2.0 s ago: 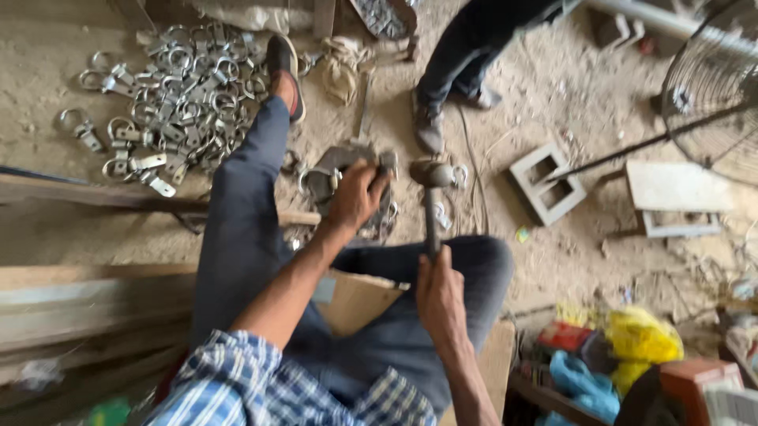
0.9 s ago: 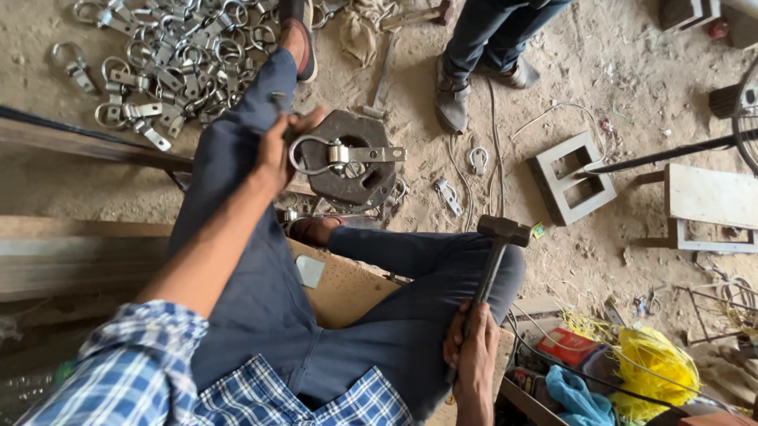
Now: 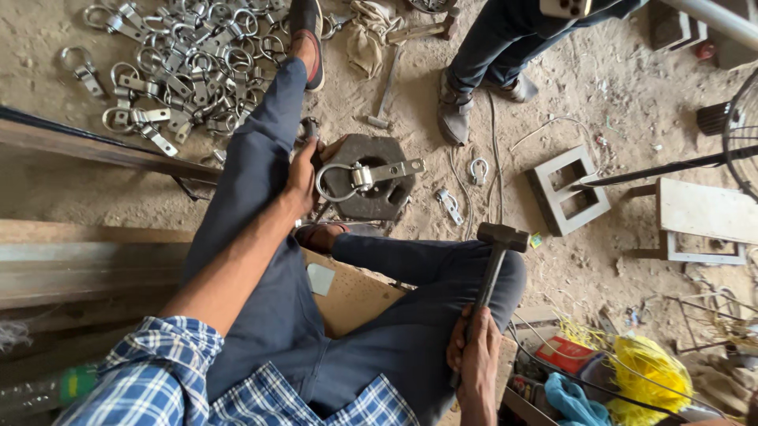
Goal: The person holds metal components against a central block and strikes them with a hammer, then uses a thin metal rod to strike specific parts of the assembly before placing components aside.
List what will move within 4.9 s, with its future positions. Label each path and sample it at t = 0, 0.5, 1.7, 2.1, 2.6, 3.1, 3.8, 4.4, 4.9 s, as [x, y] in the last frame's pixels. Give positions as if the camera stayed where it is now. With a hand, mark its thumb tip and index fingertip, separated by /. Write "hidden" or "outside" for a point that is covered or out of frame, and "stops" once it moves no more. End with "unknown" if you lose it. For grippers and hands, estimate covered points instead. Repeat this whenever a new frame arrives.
steel punch rod: [309, 133] [301, 148] [383, 182] [385, 171] [386, 172] [324, 156] [258, 149] [273, 150] [275, 151]
steel strap with ring: [368, 175] [363, 174] [375, 191] [380, 176] [378, 169] [370, 174] stops
left hand: [316, 136]/[326, 147] [328, 165]/[303, 164] [371, 161]/[363, 163] [364, 156]/[362, 163] [357, 170]/[361, 169] [339, 173]/[324, 183] [274, 150]/[279, 160] [289, 182]/[290, 161] [290, 183]/[292, 162]

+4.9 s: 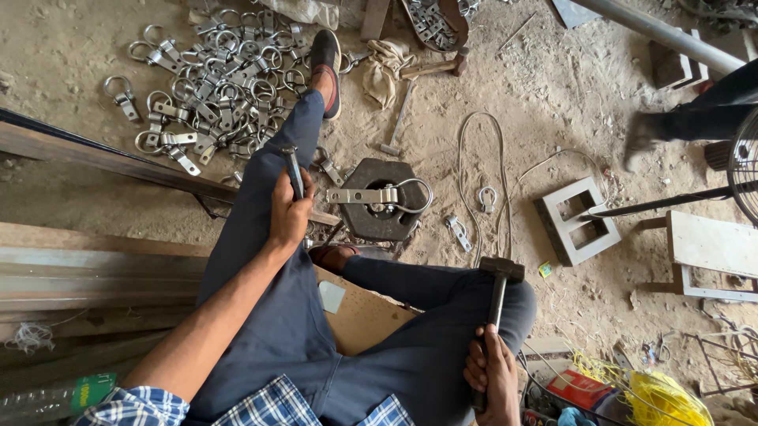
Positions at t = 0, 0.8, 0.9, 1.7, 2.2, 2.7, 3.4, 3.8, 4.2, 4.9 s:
metal-handled hammer: [497, 295] [499, 295] [500, 295] [502, 293] [501, 293] [500, 294] [496, 294] [480, 296] [479, 289] [489, 214]
steel punch rod: [294, 173] [303, 168] [319, 176] [320, 176] [322, 181] [339, 184] [346, 183] [323, 188] [321, 184] [356, 185]
left hand: [306, 202]/[309, 183] [315, 184]/[319, 173] [324, 188]/[327, 179] [332, 192]/[333, 186] [340, 190]/[339, 183] [352, 194]/[350, 187] [356, 195]/[353, 187] [337, 197]/[336, 193] [343, 194]/[337, 191] [363, 197]/[357, 189]
right hand: [492, 328]/[475, 333] [514, 324]/[479, 330] [515, 325]/[479, 330] [516, 322]/[481, 329] [515, 325]/[478, 329] [512, 324]/[478, 329] [492, 332]/[467, 338] [469, 331]/[447, 336] [459, 326]/[447, 336] [437, 280]/[437, 278]

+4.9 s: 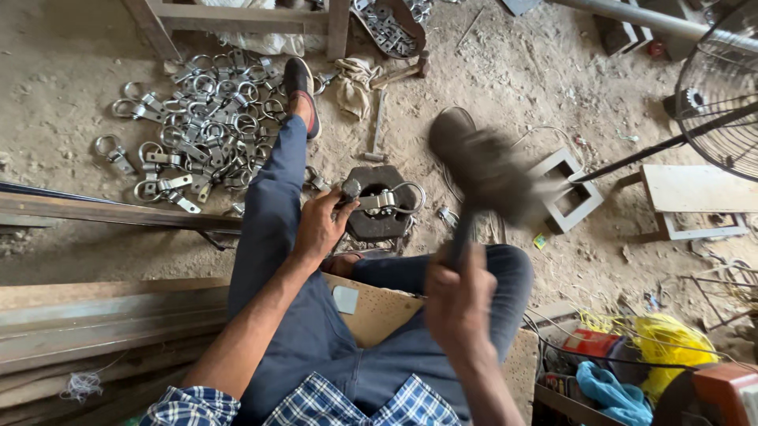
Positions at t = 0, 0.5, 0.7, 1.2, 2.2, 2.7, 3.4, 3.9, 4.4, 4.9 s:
metal-handled hammer: [476, 195] [427, 246] [433, 252] [428, 252] [426, 252] [426, 251] [428, 248] [432, 244] [541, 215] [423, 247]
steel punch rod: [349, 193] [352, 194] [352, 195] [305, 187] [328, 208] [341, 209] [344, 200] [356, 198] [357, 202] [337, 197]
left hand: [358, 204]/[351, 197] [359, 202]/[350, 202] [359, 204]/[352, 199] [323, 190]/[321, 184] [342, 212]/[337, 210] [354, 215]/[351, 207] [360, 202]/[356, 199] [365, 205]/[358, 198] [363, 210]/[356, 202] [351, 205]/[347, 203]
right hand: [441, 265]/[440, 264] [429, 294]/[419, 304] [430, 297]/[419, 310] [429, 290]/[418, 304] [427, 291]/[415, 305] [426, 288]/[415, 302] [427, 285]/[415, 297] [427, 290]/[421, 301] [480, 259]/[452, 270] [431, 300]/[418, 317]

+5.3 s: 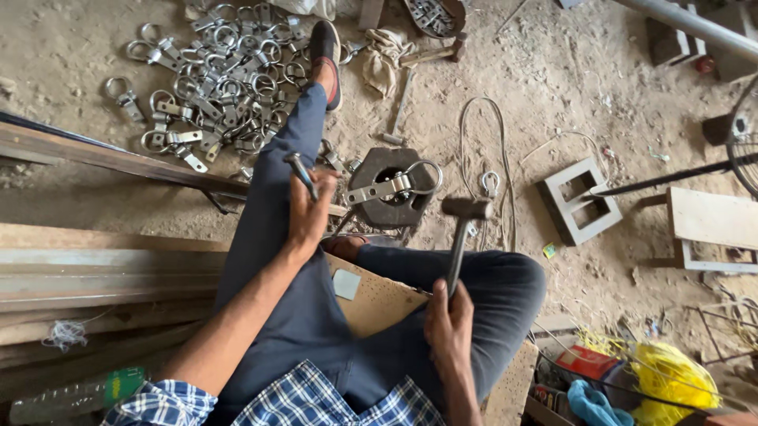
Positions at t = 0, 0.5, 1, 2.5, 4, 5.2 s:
metal-handled hammer: [461, 237] [468, 164] [469, 170] [468, 157] [467, 167] [496, 163]
steel punch rod: [303, 175] [322, 192] [325, 175] [318, 170] [334, 177] [331, 166]
steel strap with ring: [394, 186] [393, 190] [392, 182] [391, 183] [407, 197] [402, 182]
left hand: [326, 178]/[318, 171] [359, 207]/[337, 187] [358, 190]/[336, 181] [347, 179]/[334, 170] [362, 187]/[347, 186] [354, 173]/[349, 172]
right hand: [439, 283]/[435, 295] [428, 199]/[443, 196] [417, 210]/[439, 209] [430, 187]/[438, 194] [432, 199]/[444, 202] [452, 186]/[465, 189]

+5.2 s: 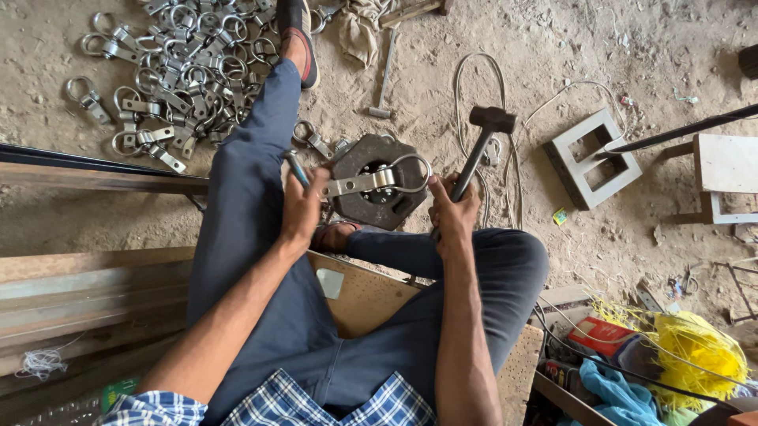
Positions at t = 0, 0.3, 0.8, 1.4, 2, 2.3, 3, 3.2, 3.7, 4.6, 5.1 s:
metal-handled hammer: [478, 149] [490, 154] [483, 145] [483, 150] [480, 153] [486, 153] [409, 229] [509, 192] [398, 240] [423, 211] [420, 209]
steel punch rod: [298, 170] [275, 172] [294, 178] [314, 179] [341, 181] [333, 181] [339, 184] [340, 180] [341, 184] [303, 172] [314, 172]
left hand: [324, 176]/[321, 174] [285, 176]/[291, 171] [306, 178]/[305, 173] [333, 183]/[331, 178] [354, 190]/[349, 179] [352, 188]/[348, 180] [352, 194]/[345, 189] [349, 196]/[344, 193] [350, 193]/[347, 181] [323, 175]/[323, 171] [335, 180]/[335, 175]
right hand: [432, 180]/[448, 180] [440, 176]/[458, 179] [433, 177]/[452, 174] [434, 177]/[453, 177] [433, 179]/[449, 178] [447, 177]/[450, 185] [413, 286]/[408, 294] [447, 295]/[436, 285] [403, 303]/[404, 312] [417, 266]/[424, 270] [416, 263]/[417, 270]

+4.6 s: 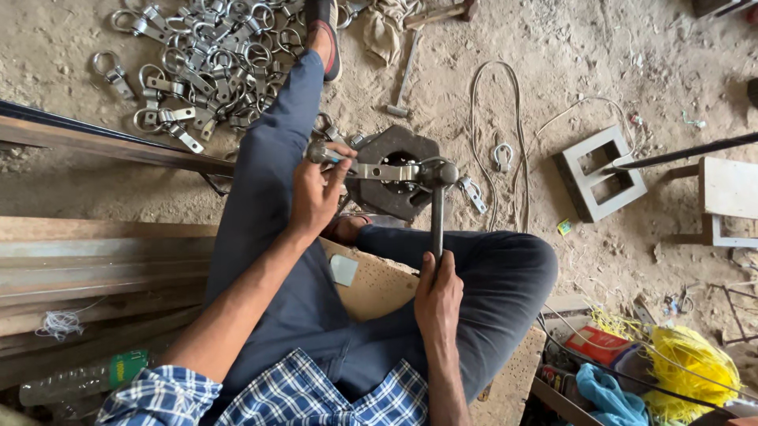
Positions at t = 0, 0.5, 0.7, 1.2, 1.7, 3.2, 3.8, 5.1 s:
metal-handled hammer: [438, 204] [435, 201] [435, 202] [432, 190] [530, 190] [448, 244] [424, 224] [419, 212]
steel punch rod: [328, 155] [339, 156] [343, 159] [359, 164] [366, 173] [339, 160] [370, 170] [358, 160]
left hand: [347, 160]/[347, 156] [359, 164]/[358, 161] [363, 165]/[361, 160] [370, 175]/[362, 168] [369, 179]/[365, 166] [357, 167]/[356, 162] [373, 178]/[368, 166] [367, 170]/[363, 161]
right hand: [428, 256]/[434, 260] [428, 252]/[427, 260] [429, 252]/[422, 256] [436, 223]/[422, 232] [475, 244]/[472, 231] [450, 276]/[426, 290] [424, 268]/[412, 284] [418, 251]/[424, 260]

